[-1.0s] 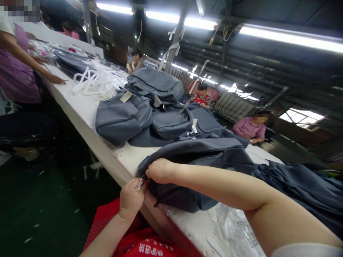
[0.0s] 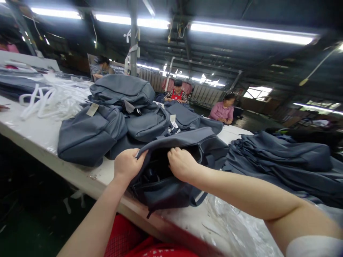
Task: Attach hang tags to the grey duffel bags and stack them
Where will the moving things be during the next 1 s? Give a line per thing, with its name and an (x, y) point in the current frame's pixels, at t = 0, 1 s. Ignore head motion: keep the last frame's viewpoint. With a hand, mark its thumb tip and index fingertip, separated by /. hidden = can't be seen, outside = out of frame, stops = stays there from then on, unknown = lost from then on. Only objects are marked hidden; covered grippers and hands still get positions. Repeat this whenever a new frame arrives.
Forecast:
left hand: (146, 150)/(139, 160) (191, 149)/(187, 138)
right hand: (168, 167)/(169, 160) (201, 145)/(194, 137)

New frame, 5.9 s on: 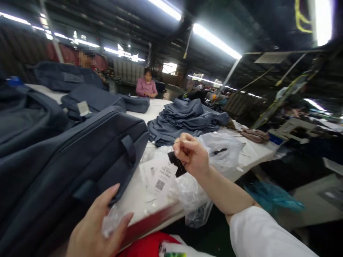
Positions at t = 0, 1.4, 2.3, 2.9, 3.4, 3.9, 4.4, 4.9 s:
grey duffel bag: (75, 182) (75, 182) (75, 182) (75, 182) (75, 182) (51, 179) (73, 172) (85, 167)
black and white hang tags with string: (174, 166) (132, 200) (116, 231) outside outside (34, 235) outside (62, 230)
crumpled white tissue: (111, 221) (79, 225) (114, 212) outside outside outside (35, 245) (50, 226)
left hand: (128, 211)/(115, 185) (117, 212)/(123, 199) (123, 204)/(125, 200) (107, 253)/outside outside/(32, 253) (57, 205)/(66, 190) (71, 204)/(71, 182) (59, 180)/(72, 179)
right hand: (185, 143)/(188, 148) (139, 201)/(148, 206) (131, 221)/(131, 226) (120, 201)/(124, 203) (92, 193)/(91, 191) (67, 195)/(48, 196) (83, 171)/(84, 172) (110, 174)/(113, 181)

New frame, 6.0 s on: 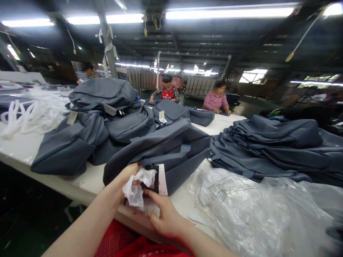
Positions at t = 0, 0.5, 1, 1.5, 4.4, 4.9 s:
grey duffel bag: (161, 158) (161, 158) (161, 158) (161, 158) (120, 112) (120, 106)
black and white hang tags with string: (158, 179) (158, 172) (158, 172) (158, 172) (96, 111) (96, 116)
crumpled white tissue: (137, 187) (114, 177) (140, 202) (133, 184) (110, 125) (130, 163)
left hand: (148, 159)/(147, 171) (114, 173)/(119, 169) (150, 190)/(150, 196) (138, 178)/(136, 172) (113, 115)/(109, 109) (138, 151)/(137, 146)
right hand: (150, 215)/(143, 191) (152, 204)/(152, 183) (158, 202)/(150, 182) (158, 200)/(154, 184) unknown

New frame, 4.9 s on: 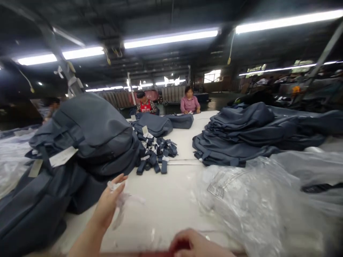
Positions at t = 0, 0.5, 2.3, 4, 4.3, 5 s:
grey duffel bag: hidden hidden (232, 152) hidden hidden (184, 147)
crumpled white tissue: (118, 196) (163, 243) hidden hidden hidden (143, 228)
left hand: (124, 179)/(122, 174) (162, 236)/(160, 215) unknown
right hand: (176, 251)/(173, 247) (165, 233)/(165, 233) unknown

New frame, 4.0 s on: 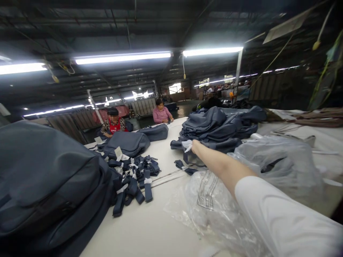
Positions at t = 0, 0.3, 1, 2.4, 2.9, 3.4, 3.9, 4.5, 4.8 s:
grey duffel bag: hidden hidden (164, 166) (126, 247) (145, 223) (112, 253) (138, 234) (138, 245) (137, 248)
crumpled white tissue: hidden hidden outside outside outside outside outside (140, 190) (143, 188)
translucent white wrapping piece: hidden hidden (163, 124) (137, 228) (164, 178) (184, 228) (159, 188) (165, 196) (166, 200)

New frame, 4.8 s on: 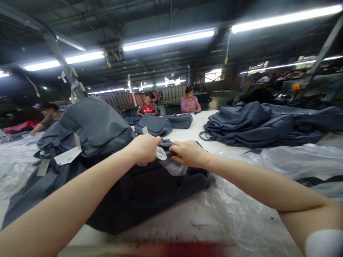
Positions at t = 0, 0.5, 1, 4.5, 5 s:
grey duffel bag: (150, 187) (153, 185) (153, 182) (150, 211) hidden
crumpled white tissue: (160, 153) (151, 146) (62, 195) (89, 226) hidden
left hand: (155, 150)/(157, 146) (147, 144)/(151, 141) (83, 190)/(83, 189) (107, 206)/(109, 197) unknown
right hand: (171, 159)/(171, 152) (172, 157)/(172, 153) (171, 153)/(170, 150) (166, 219)/(166, 214) (155, 153)/(157, 153)

